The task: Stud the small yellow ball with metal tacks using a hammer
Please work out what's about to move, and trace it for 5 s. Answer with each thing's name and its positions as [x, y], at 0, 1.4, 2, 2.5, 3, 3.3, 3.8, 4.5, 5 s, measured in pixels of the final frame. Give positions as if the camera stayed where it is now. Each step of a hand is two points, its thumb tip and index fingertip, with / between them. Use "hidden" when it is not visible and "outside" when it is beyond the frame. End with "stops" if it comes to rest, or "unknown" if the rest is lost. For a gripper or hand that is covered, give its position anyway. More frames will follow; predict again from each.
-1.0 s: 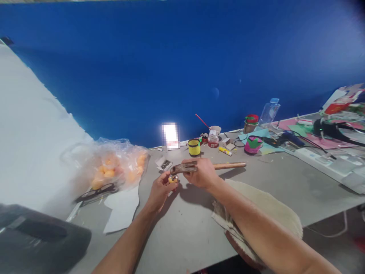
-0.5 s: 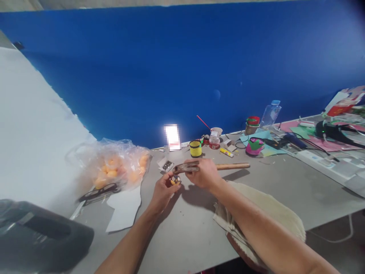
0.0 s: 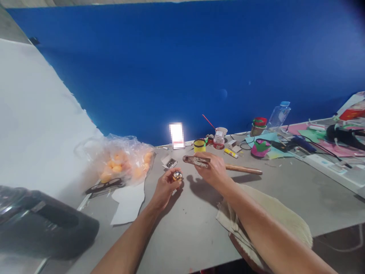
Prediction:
wooden-handled claw hammer: [222, 165] [225, 174] [225, 171] [220, 177] stops
small yellow studded ball: [177, 176] [166, 176] [167, 178] [168, 178] [162, 179] [162, 179] [163, 179] [163, 179] [165, 176]
left hand: [183, 183]/[181, 170] [168, 169]/[169, 171] unknown
right hand: [197, 161]/[195, 162] [192, 166]/[192, 167] [185, 170]/[188, 168] [163, 145]/[164, 147] [170, 162]/[169, 160] [171, 163]/[169, 162] [171, 161]/[169, 160] [170, 160]/[169, 162] [164, 165]/[164, 165]

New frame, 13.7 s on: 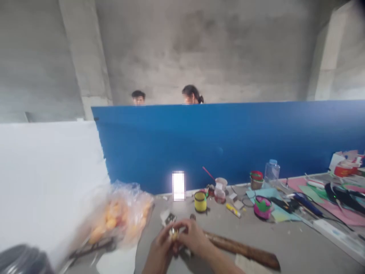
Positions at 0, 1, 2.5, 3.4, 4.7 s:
wooden-handled claw hammer: [234, 247] [234, 247] [212, 235] [208, 234] [218, 228]
small yellow studded ball: [174, 236] [176, 235] [168, 235] [166, 236] hidden
left hand: [176, 232]/[179, 223] [180, 236]/[181, 223] [174, 240]/[174, 231] [176, 240]/[172, 234] unknown
right hand: [175, 238]/[170, 231] [182, 230]/[178, 227] [183, 228]/[185, 227] [182, 227]/[184, 221] [189, 226]/[191, 223]

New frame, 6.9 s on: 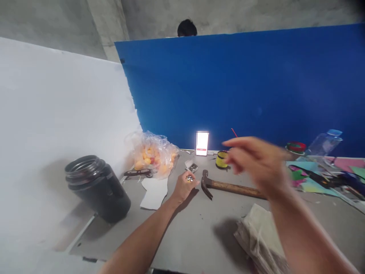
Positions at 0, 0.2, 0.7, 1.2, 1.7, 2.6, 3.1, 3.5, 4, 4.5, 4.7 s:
small yellow studded ball: [189, 178] [189, 179] [193, 177] [198, 178] [199, 177] [198, 179] [197, 180] [196, 179] [197, 179] [196, 179] [196, 175]
left hand: [198, 182]/[194, 181] [198, 181]/[194, 180] [200, 181]/[197, 172] [202, 183]/[200, 172] [203, 179]/[201, 172] [200, 179]/[201, 176] [200, 178]/[201, 178] [200, 177]/[199, 180] [201, 177]/[200, 180] [200, 176]/[199, 177] [199, 177]/[198, 171]
right hand: [222, 157]/[214, 151] [211, 167]/[210, 170] [205, 177]/[203, 179] [201, 181]/[198, 179] [202, 180]/[198, 178] [205, 176]/[205, 176] [195, 164]/[195, 166] [194, 168]/[194, 167] [194, 166]/[194, 167] [193, 163]/[194, 166] [198, 164]/[199, 169]

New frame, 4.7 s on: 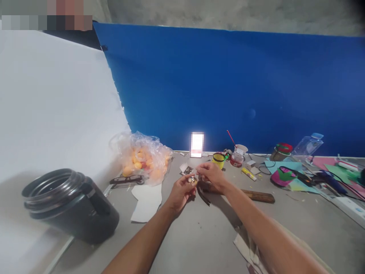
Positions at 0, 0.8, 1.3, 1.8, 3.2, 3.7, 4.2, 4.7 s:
small yellow studded ball: [193, 181] [195, 181] [196, 181] [196, 183] [197, 185] [198, 187] [197, 184] [197, 183]
small metal tack: [195, 172] [202, 181] stops
left hand: [197, 184]/[195, 176] [196, 182]/[195, 173] [200, 185]/[196, 176] [201, 186]/[196, 178] [203, 189]/[195, 180] stops
right hand: [194, 168]/[196, 173] [206, 181]/[204, 181] [203, 183]/[202, 184] [201, 184]/[201, 184] [201, 187]/[202, 187] [203, 190]/[202, 190] [202, 184]/[202, 186] [200, 183]/[202, 186]

